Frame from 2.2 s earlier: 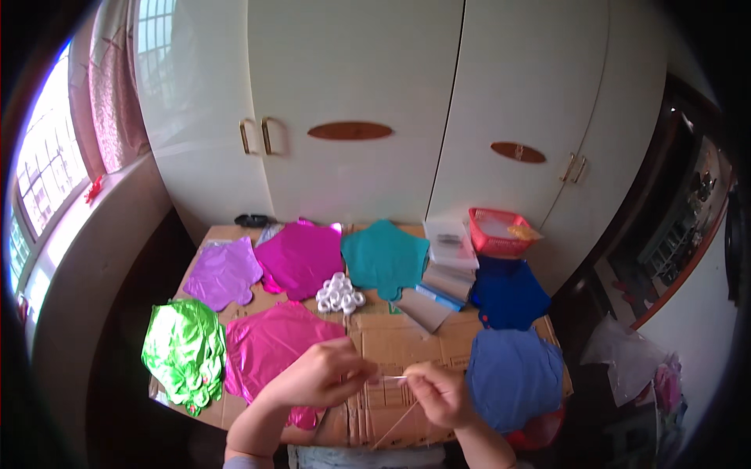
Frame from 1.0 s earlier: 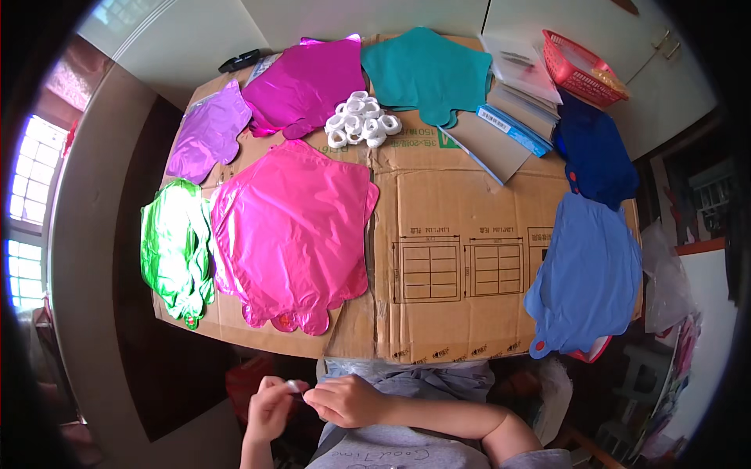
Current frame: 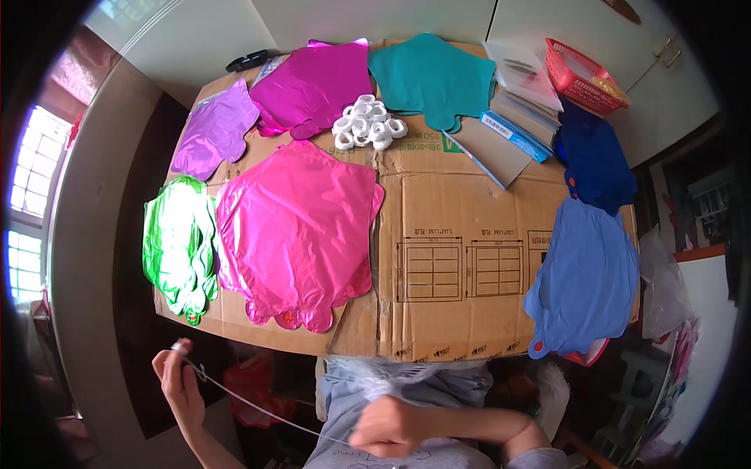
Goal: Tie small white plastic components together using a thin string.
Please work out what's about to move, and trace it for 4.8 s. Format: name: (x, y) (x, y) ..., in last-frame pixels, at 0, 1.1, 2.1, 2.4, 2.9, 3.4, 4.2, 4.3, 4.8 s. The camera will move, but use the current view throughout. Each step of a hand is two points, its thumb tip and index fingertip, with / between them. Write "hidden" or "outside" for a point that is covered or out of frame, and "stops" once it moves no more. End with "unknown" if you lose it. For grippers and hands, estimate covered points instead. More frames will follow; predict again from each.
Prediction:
white string wound into a coil: (181, 348) (337, 403) (319, 428) (312, 424) (305, 405) (285, 379) (314, 393) (319, 400) (323, 391)
left hand: (188, 366)/(183, 344) (336, 414)/(340, 413) (312, 432)/(321, 428) (305, 428)/(316, 428) (296, 411)/(305, 401) (284, 396)/(289, 391) (301, 395)/(310, 386) (307, 405)/(320, 402) (320, 401)/(331, 395)
right hand: (365, 444)/(365, 443) (350, 411)/(351, 406) (338, 405)/(340, 402) (337, 398)/(336, 393) (317, 403)/(316, 396) (306, 409)/(303, 404) (323, 424)/(322, 419) (328, 410)/(329, 405) (345, 394)/(342, 388)

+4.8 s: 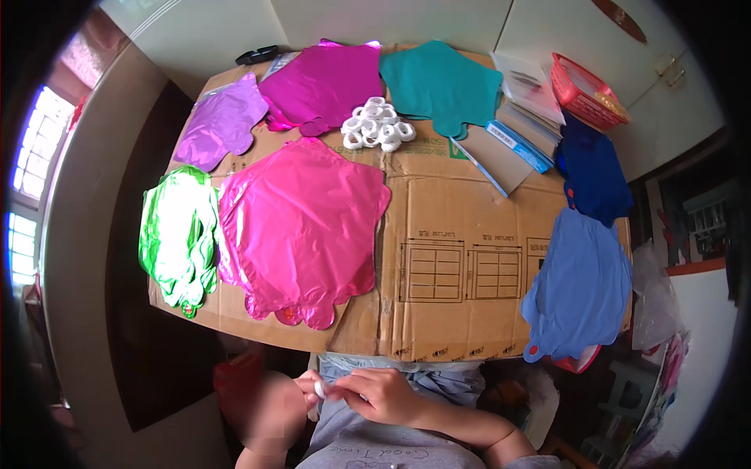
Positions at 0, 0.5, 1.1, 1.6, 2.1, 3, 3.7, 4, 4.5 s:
white string wound into a coil: (320, 388) (334, 386) (352, 390) (358, 380) (373, 351) (385, 116) hidden hidden hidden
left hand: (318, 398)/(329, 393) (328, 393)/(341, 391) (351, 400)/(354, 395) (355, 395)/(359, 385) (332, 350)/(315, 323) (294, 339)/(283, 329) (378, 374)/(379, 350) (299, 344)/(284, 322) (362, 372)/(362, 362)
right hand: (343, 392)/(340, 385) (352, 387)/(341, 371) (364, 399)/(353, 384) (363, 391)/(363, 376) (382, 351)/(384, 349) (389, 122)/(395, 125) (454, 412)/(445, 406) (440, 391)/(434, 382) (417, 361)/(416, 354)

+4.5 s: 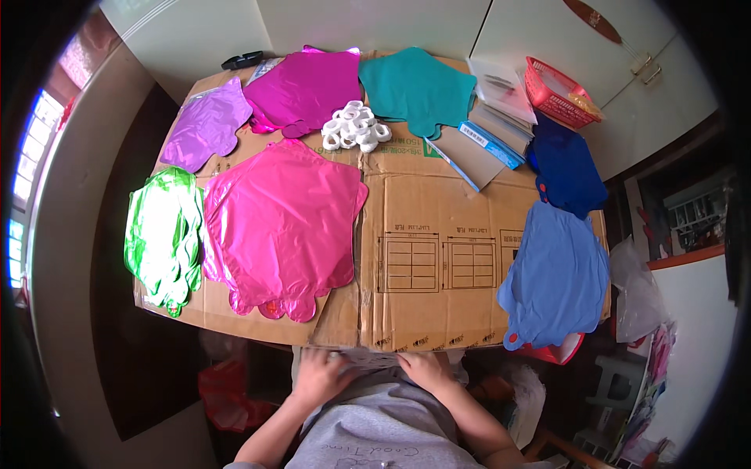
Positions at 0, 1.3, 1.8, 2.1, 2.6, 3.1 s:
white string wound into a coil: hidden (341, 375) (225, 365) (311, 410) (328, 373) (299, 400)
left hand: (345, 369)/(345, 359) (281, 366)/(276, 362) (148, 325)/(153, 325) (305, 419)/(304, 414) (313, 382)/(315, 369) (294, 409)/(293, 411)
right hand: (399, 357)/(399, 350) (416, 387)/(418, 385) (413, 402)/(414, 397) (328, 423)/(312, 377) (339, 405)/(338, 401) (312, 394)/(309, 389)

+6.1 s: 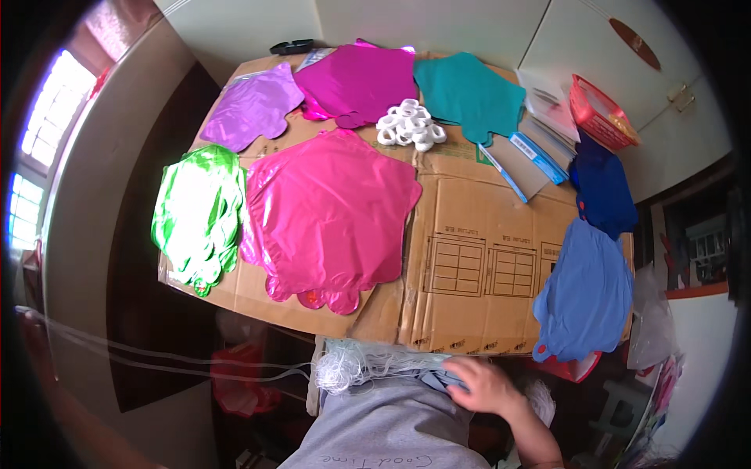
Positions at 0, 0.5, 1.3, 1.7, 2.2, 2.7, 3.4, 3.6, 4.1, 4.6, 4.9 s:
white string wound into a coil: (153, 361) (348, 392) (356, 377) (340, 418) (335, 421) (330, 420) (199, 350) (95, 339) (106, 338) (363, 402) (379, 411)
left hand: (75, 371)/(77, 365) (329, 405)/(330, 399) (348, 395)/(360, 390) (329, 410)/(342, 410) (317, 412)/(327, 412) (314, 413)/(327, 406) (193, 361)/(193, 360) (89, 355)/(88, 352) (96, 349)/(104, 356) (352, 414)/(353, 405) (372, 411)/(382, 414)
right hand: (452, 389)/(450, 366) (370, 409)/(364, 402) (365, 406)/(366, 400) (361, 403)/(362, 398) (346, 407)/(348, 404) (343, 399)/(344, 395) (357, 369)/(355, 363) (356, 364)/(353, 357) (448, 424)/(432, 424) (410, 413)/(416, 389) (407, 395)/(401, 394)

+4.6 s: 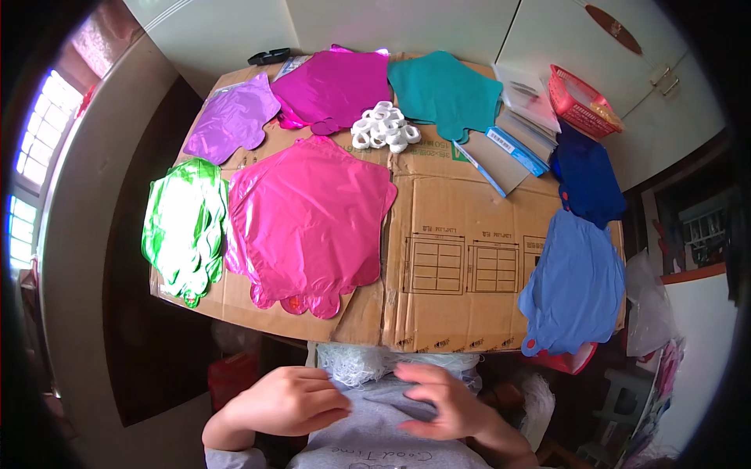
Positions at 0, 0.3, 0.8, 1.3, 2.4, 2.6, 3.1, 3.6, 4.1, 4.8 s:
white string wound into a coil: (352, 405) (369, 413) (383, 399) (378, 373) (376, 368) (387, 387) (382, 365) (383, 366) (390, 382) (414, 341)
left hand: (341, 417)/(342, 408) (361, 413)/(371, 416) (372, 400)/(386, 393) (371, 389)/(382, 383) (371, 386)/(383, 379) (373, 396)/(385, 391) (378, 379)/(391, 365) (381, 379)/(389, 373) (387, 392)/(378, 375) (407, 349)/(399, 339)
right hand: (399, 414)/(404, 390) (397, 396)/(391, 396) (395, 380)/(395, 374) (384, 405)/(386, 399) (384, 390)/(386, 382) (389, 379)/(392, 371) (389, 377)/(398, 375) (398, 383)/(392, 369) (398, 388)/(393, 375) (417, 342)/(425, 335)

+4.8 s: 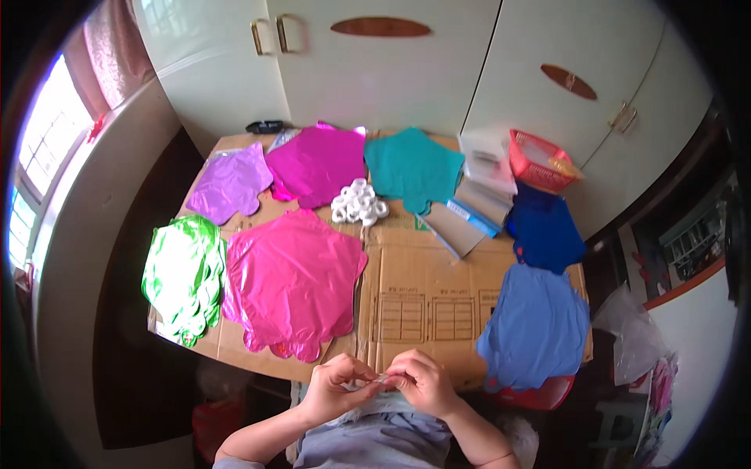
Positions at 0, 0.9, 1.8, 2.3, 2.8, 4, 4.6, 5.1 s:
loose white string: hidden hidden hidden hidden hidden hidden (351, 416) (205, 416)
left hand: (377, 387)/(370, 378) (380, 202)/(384, 200) (375, 206)/(379, 207) (368, 199)/(375, 199) (324, 449)/(338, 432) (335, 404)/(333, 400) (345, 424)/(346, 420) (137, 417)/(139, 417)
right hand: (385, 379)/(391, 374) (415, 349)/(420, 337) (415, 349)/(417, 341) (415, 346)/(417, 340) (416, 425)/(414, 422) (371, 397)/(374, 386) (364, 419)/(359, 411) (366, 432)/(365, 426)

